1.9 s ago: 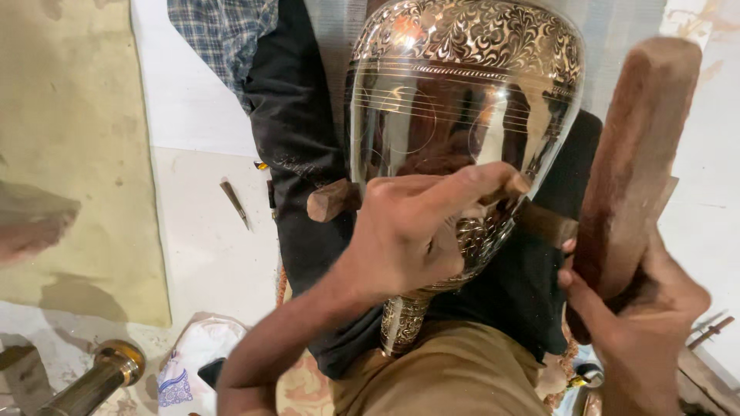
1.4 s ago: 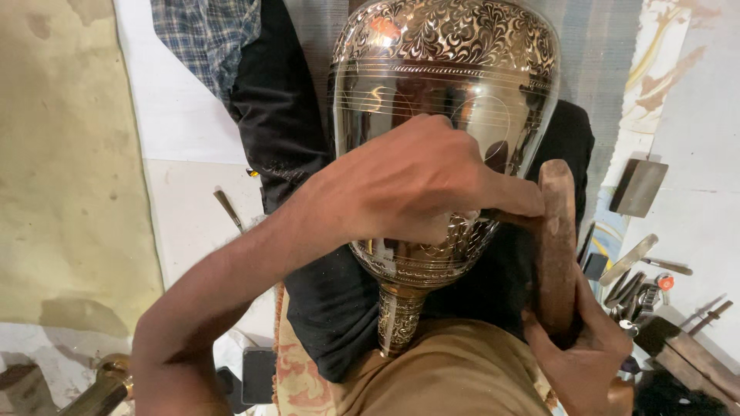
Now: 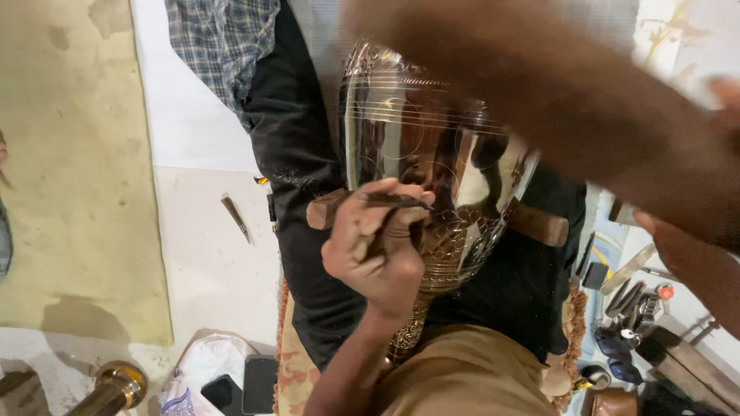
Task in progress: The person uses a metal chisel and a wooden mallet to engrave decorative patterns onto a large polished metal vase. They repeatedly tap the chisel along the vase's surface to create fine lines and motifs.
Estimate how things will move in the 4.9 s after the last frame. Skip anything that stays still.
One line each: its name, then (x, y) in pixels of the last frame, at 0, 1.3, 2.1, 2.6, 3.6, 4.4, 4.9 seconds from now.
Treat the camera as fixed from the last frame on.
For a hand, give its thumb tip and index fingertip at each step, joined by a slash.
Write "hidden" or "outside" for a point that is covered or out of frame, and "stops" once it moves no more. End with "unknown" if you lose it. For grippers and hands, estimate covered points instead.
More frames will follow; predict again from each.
wooden mallet stick: (555, 104) (605, 321) (634, 334) (629, 241) (597, 157) (647, 244) (635, 284)
small metal chisel: (399, 202) (517, 260) (508, 261) (500, 228) (473, 190) (503, 237) (500, 264)
left hand: (410, 195)/(404, 173) (489, 224)/(547, 251) (464, 224)/(499, 238) (430, 221)/(511, 217) (444, 210)/(468, 185) (463, 228)/(530, 229) (467, 246)/(523, 263)
right hand: (646, 207)/(627, 152) (514, 290)/(525, 300) (512, 287)/(523, 296) (563, 288)/(579, 276) (502, 250)/(517, 223) (536, 274)/(558, 258) (532, 279)/(555, 279)

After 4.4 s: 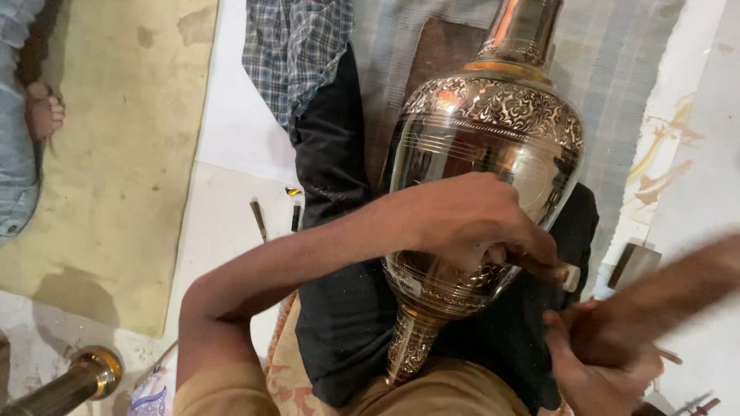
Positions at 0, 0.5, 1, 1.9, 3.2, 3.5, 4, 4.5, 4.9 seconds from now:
wooden mallet stick: (659, 300) (640, 345) (633, 304) (500, 217) (666, 284) (619, 294) (565, 272) (464, 203) (471, 231)
small metal chisel: (532, 266) (529, 288) (527, 273) (436, 246) (524, 258) (530, 273) (489, 257) (451, 243) (465, 245)
left hand: (494, 253)/(559, 262) (500, 268)/(552, 289) (484, 257)/(557, 281) (431, 231)/(447, 219) (469, 243)/(542, 251) (493, 254)/(555, 268) (468, 250)/(526, 239) (431, 246)/(453, 236) (425, 250)/(440, 242)
right hand: (550, 316)/(573, 303) (540, 325)/(562, 329) (560, 320)/(581, 318) (600, 262)/(574, 215) (569, 307)/(587, 293) (562, 314)/(582, 313) (573, 318)/(591, 297) (588, 290)/(586, 257) (606, 285)/(601, 254)

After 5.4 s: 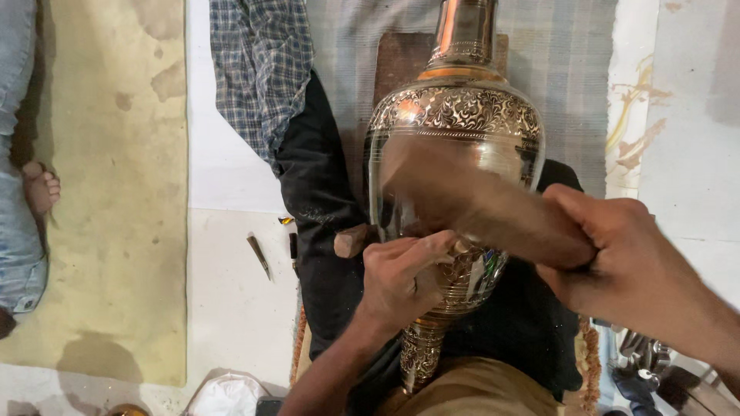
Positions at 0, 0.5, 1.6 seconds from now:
wooden mallet stick: (486, 206) (564, 254) (448, 221)
small metal chisel: (458, 247) (482, 259) (433, 262)
left hand: (426, 259)/(451, 240) (435, 270)/(473, 258) (415, 263)/(432, 262)
right hand: (544, 276)/(544, 243) (558, 307)/(563, 273) (568, 283)/(556, 252)

